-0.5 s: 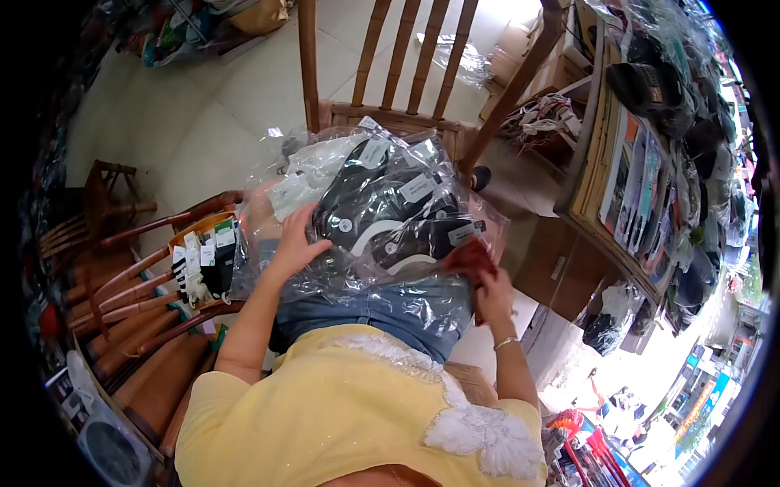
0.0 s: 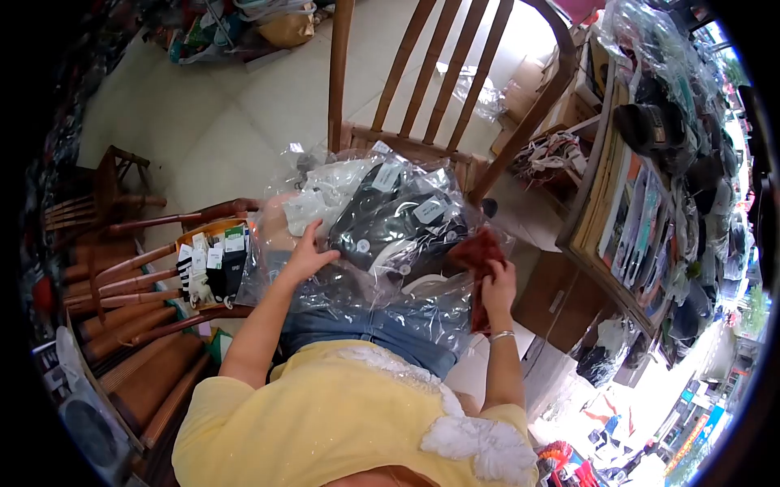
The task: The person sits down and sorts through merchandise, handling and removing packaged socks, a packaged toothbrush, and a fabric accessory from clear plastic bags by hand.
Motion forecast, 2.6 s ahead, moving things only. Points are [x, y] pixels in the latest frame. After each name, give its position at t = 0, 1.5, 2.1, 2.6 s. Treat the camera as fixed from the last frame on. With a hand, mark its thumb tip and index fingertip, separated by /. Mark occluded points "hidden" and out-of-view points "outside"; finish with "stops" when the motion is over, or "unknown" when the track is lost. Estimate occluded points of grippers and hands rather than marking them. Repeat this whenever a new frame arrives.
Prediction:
rust-red furry fabric accessory: [479, 261] [448, 238] stops
clear plastic bag of black socks: [392, 237] [392, 225] [398, 226] [405, 223]
clear plastic bag of white socks: [312, 201] [313, 207] [239, 171] [234, 222]
left hand: [337, 254]/[322, 225] [280, 204]/[263, 188] [173, 180]/[177, 179] [182, 213]/[185, 212]
right hand: [484, 279]/[481, 265] [485, 263]/[498, 260] [495, 243]/[498, 241] [493, 251]/[501, 244]

